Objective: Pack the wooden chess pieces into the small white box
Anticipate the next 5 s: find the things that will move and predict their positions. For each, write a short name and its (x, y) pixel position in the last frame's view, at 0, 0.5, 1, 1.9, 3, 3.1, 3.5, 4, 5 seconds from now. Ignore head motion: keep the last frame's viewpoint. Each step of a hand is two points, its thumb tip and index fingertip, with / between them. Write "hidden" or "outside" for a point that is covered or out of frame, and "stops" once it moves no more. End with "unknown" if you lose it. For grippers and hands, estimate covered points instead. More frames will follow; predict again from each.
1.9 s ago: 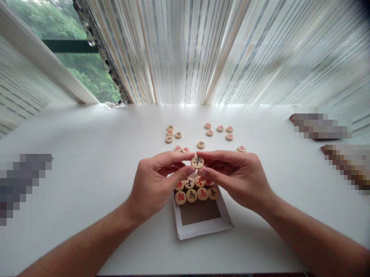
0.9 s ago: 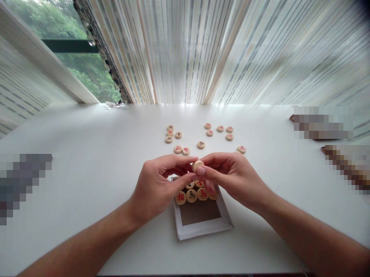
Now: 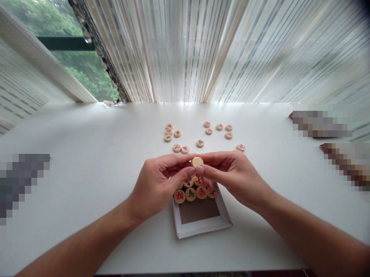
wooden chess piece with black 車: (197, 163) (198, 167) (196, 162) (195, 161) (195, 161) (194, 161) (200, 165) (213, 192) (212, 192)
left hand: (200, 172)/(203, 155) (202, 175)/(204, 162) (197, 171)/(195, 160) (198, 174)/(195, 157) (202, 172)/(200, 158) (201, 170)/(198, 158) (197, 165)/(198, 161) (189, 160)/(192, 161) (176, 145)/(178, 147)
right hand: (191, 178)/(185, 160) (192, 176)/(189, 172) (192, 174)/(188, 162) (195, 171)/(191, 157) (194, 167)/(189, 167) (196, 169)/(190, 154) (200, 169)/(198, 163) (216, 196)/(213, 193) (218, 133)/(216, 134)

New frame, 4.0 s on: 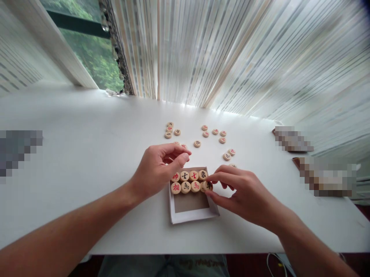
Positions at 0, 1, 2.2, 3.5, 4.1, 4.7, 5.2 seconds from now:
wooden chess piece with red 車: (184, 147) (184, 147) (184, 147) (194, 156) (199, 159) stops
left hand: (189, 155)/(191, 157) (178, 141)/(179, 143) (171, 139)/(172, 140) (193, 159)/(198, 152) (199, 164)/(201, 154) (201, 161)/(204, 159) (202, 162)/(204, 159)
right hand: (208, 189)/(205, 187) (217, 135)/(214, 136) (211, 147)/(207, 150) (200, 157)/(196, 157) (198, 167)/(200, 152) (200, 166)/(200, 158) (201, 166)/(199, 158)

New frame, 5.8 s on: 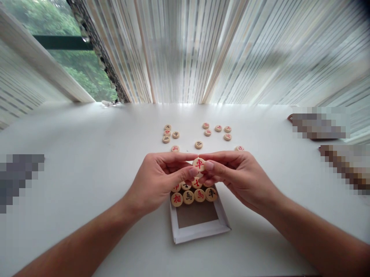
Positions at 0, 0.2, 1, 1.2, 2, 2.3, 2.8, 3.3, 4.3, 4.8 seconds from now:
wooden chess piece with red 車: (199, 165) (199, 166) (202, 172) (201, 169) (207, 174) (208, 173) (204, 175) (202, 169) stops
left hand: (206, 177)/(203, 156) (207, 177)/(204, 158) (204, 181)/(213, 164) (205, 183)/(208, 156) (202, 184)/(213, 168) (204, 186)/(211, 169) (205, 184)/(208, 172) (198, 175)/(203, 167) (199, 175)/(203, 165) (200, 178)/(205, 168)
right hand: (201, 166)/(194, 153) (198, 178)/(194, 157) (202, 168)/(204, 176) (201, 170)/(196, 166) (197, 188)/(205, 181) (197, 186)/(200, 181) (200, 182)/(193, 176) (202, 177)/(193, 168) (200, 180)/(194, 172) (201, 177)/(191, 177)

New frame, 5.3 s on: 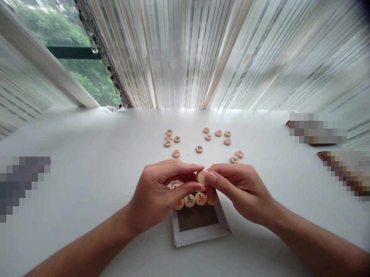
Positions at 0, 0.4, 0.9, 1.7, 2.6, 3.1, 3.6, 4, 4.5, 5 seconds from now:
wooden chess piece with red 車: (203, 177) (204, 181) (205, 177) (206, 181) (204, 179) (204, 183) (186, 223) (184, 224) (184, 223) (181, 220)
left hand: (205, 188)/(206, 169) (204, 189)/(211, 177) (205, 186)/(208, 169) (209, 191)/(213, 177) (201, 181)/(203, 181) (185, 173)/(198, 174) (180, 165)/(191, 161) (181, 166)/(193, 163) stops
right hand: (201, 182)/(199, 194) (197, 184)/(208, 198) (198, 191)/(209, 194) (204, 177)/(218, 200) (205, 183)/(203, 184) (205, 188)/(200, 182) (188, 228)/(184, 225) (186, 230)/(183, 228) (185, 228)/(184, 232) (181, 224)/(179, 228)

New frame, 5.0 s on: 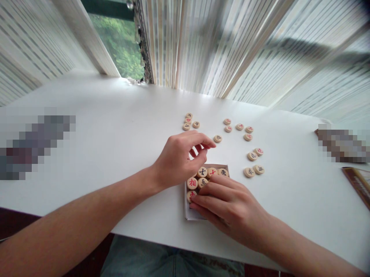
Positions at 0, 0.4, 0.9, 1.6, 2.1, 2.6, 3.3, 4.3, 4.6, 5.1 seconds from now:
wooden chess piece with red 車: (228, 129) (228, 129) (228, 129) (229, 141) (230, 152) (228, 153) (224, 154) (228, 158) stops
left hand: (202, 149)/(216, 150) (203, 148)/(215, 149) (197, 142)/(206, 141) (196, 143)/(207, 142) (197, 146)/(207, 145) (224, 165)/(227, 160) (221, 161)/(229, 158) (224, 163)/(235, 157) (224, 160)/(232, 154) (227, 162)/(229, 151)
right hand: (193, 200)/(189, 204) (192, 201)/(192, 204) (236, 143)/(231, 140) (229, 146)/(227, 143) (227, 152)/(230, 155) (219, 170)/(208, 161) (222, 167)/(226, 155) (224, 169)/(222, 161) (226, 164)/(223, 157) (226, 167)/(225, 150)

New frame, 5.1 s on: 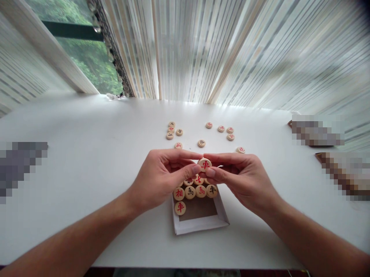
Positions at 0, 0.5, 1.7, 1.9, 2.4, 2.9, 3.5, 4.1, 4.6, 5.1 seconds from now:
left hand: (206, 169)/(208, 158) (209, 179)/(209, 163) (210, 175)/(206, 161) (213, 178)/(210, 161) (213, 189)/(210, 168) (212, 179)/(205, 165) (210, 176)/(206, 156) (210, 172)/(205, 161) (209, 180)/(214, 163) (209, 181)/(217, 162)
right hand: (206, 175)/(204, 157) (202, 185)/(203, 163) (200, 184)/(201, 160) (199, 187)/(202, 165) (200, 179)/(203, 165) (203, 183)/(205, 162) (206, 175)/(207, 157) (204, 178)/(200, 164) (200, 181)/(200, 173) (209, 168)/(208, 177)

